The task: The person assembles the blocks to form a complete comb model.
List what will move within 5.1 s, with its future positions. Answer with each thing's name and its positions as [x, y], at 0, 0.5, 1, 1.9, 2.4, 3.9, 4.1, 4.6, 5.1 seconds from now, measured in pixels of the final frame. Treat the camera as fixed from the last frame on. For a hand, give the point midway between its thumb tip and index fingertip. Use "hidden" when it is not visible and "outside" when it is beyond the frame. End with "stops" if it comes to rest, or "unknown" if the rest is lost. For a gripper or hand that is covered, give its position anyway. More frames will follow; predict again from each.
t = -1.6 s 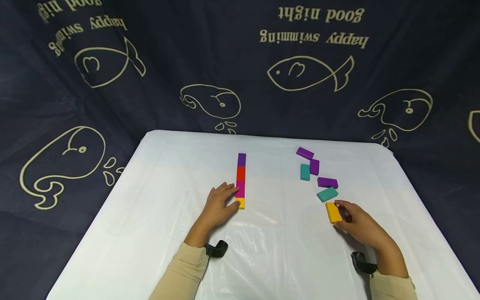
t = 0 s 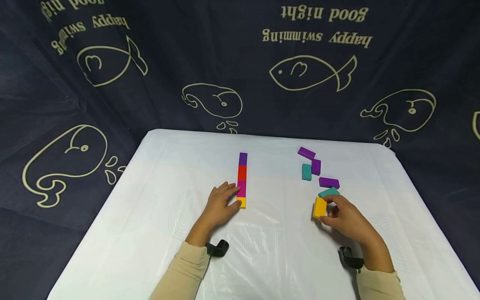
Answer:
yellow block: [319, 208] [289, 205] [259, 210] [240, 221] stops
right hand: [323, 210] [291, 208] [261, 212] [241, 222] [242, 219] [326, 190] [332, 190] [333, 194] [332, 194]

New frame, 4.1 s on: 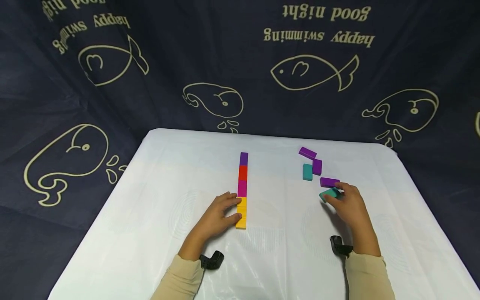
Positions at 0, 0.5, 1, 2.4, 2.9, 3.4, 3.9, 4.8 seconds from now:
teal block: [329, 194] [329, 193] [328, 194] [326, 195] [315, 189] [283, 195] [257, 213] [237, 242]
right hand: [333, 191] [334, 194] [334, 194] [331, 195] [317, 190] [285, 198] [258, 216] [238, 245]

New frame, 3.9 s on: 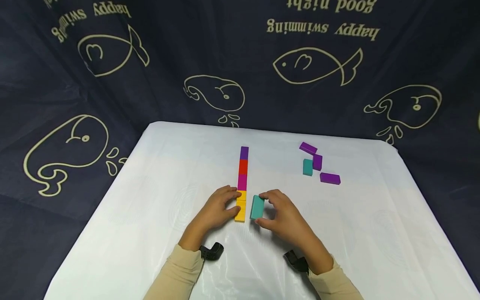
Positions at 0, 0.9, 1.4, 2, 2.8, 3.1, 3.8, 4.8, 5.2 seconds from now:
teal block: [257, 208] [237, 236] stops
purple block: [330, 178] [330, 178] [330, 178] [330, 178] [330, 178] [329, 177] [328, 178] [320, 169] [305, 165]
right hand: [258, 211] [237, 239] [239, 236] [251, 220] [328, 175] [334, 175] [333, 179] [324, 170] [309, 165]

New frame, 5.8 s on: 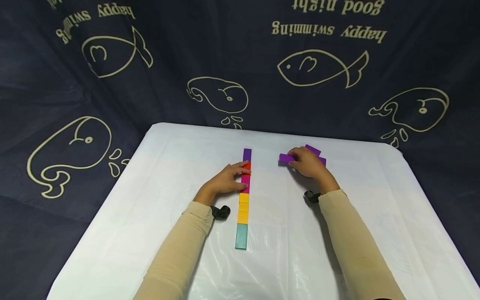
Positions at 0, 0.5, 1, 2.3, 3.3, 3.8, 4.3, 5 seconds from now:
purple block: [287, 158] [271, 155] [261, 152] stops
right hand: [290, 160] [274, 155] [264, 152] [260, 152] [307, 161] [315, 166] [313, 167] [310, 169]

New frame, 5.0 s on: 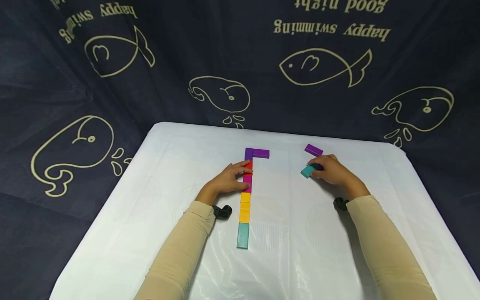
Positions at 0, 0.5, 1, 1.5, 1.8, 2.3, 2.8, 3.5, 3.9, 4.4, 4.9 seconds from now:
teal block: [308, 171] [308, 171] [303, 165] [281, 162] [270, 163] [263, 163] stops
right hand: [312, 168] [313, 169] [308, 164] [286, 162] [274, 161] [267, 162] stops

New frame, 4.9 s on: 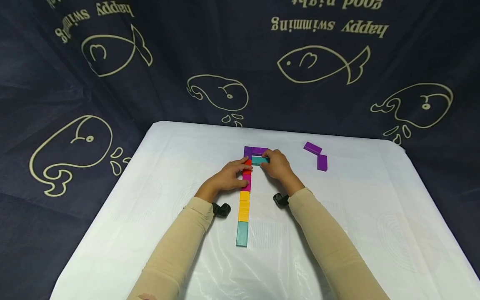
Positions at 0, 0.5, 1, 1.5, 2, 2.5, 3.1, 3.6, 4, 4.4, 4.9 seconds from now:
purple block: [322, 163] [322, 163] [322, 163] [322, 163] [322, 163] [322, 162] [323, 161] [321, 160] [316, 162] [301, 161] [280, 166]
right hand: [262, 161] [263, 161] [263, 161] [263, 160] [294, 154] [324, 157] [324, 160] [324, 160] [319, 162] [305, 162] [283, 166]

